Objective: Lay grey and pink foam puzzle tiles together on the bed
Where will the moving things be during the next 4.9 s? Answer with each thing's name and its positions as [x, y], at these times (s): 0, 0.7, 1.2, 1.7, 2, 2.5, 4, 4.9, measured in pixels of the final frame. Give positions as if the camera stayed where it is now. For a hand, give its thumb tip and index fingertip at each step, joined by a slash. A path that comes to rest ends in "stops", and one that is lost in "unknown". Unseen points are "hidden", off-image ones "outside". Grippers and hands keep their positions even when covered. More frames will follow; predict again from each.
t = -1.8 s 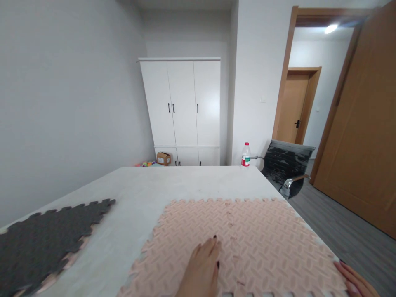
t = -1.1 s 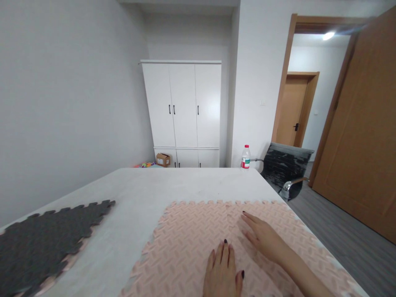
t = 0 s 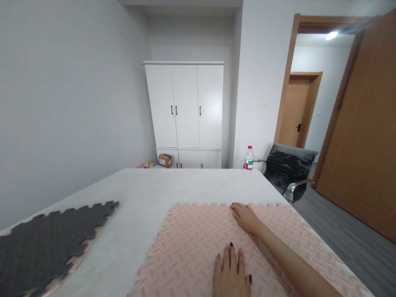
grey foam puzzle tile: [53, 239] [53, 239] [134, 206] [194, 182] [226, 169] [254, 187] [250, 187] [250, 187]
left hand: [254, 278]/[243, 250] [169, 256]/[169, 236] unknown
right hand: [235, 212]/[231, 208] [234, 221]/[230, 213] [257, 239]/[247, 223] [272, 208]/[267, 205] [284, 188]/[276, 190] [284, 191]/[283, 189] [275, 198]/[278, 195] [267, 201]/[277, 194]

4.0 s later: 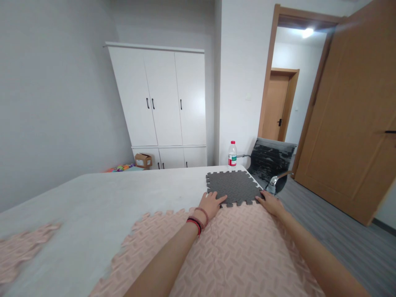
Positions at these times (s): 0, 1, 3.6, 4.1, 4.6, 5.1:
pink foam puzzle tile: [17, 252] [17, 252] [17, 252] [115, 198] [165, 171] [185, 192]
left hand: [220, 206]/[226, 197] [229, 211]/[241, 202] unknown
right hand: [257, 196]/[260, 192] [249, 200]/[260, 192] [266, 199]/[264, 194] stops

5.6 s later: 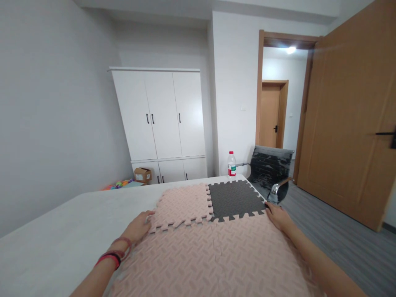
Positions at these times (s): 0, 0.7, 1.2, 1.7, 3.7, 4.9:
left hand: [150, 224]/[154, 214] [155, 227]/[150, 227] [154, 228]/[150, 230] [153, 228]/[151, 222] [189, 224]/[174, 221] [218, 200]/[212, 193]
right hand: [268, 209]/[265, 203] [209, 215]/[209, 206] [209, 216]/[209, 214] [209, 216]/[206, 209] [208, 218]/[207, 209] [242, 200]/[243, 194]

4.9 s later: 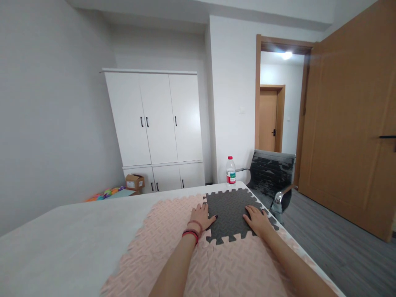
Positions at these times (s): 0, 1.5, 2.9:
left hand: [217, 216]/[209, 206] [212, 204]/[208, 200] [152, 256]/[148, 259]

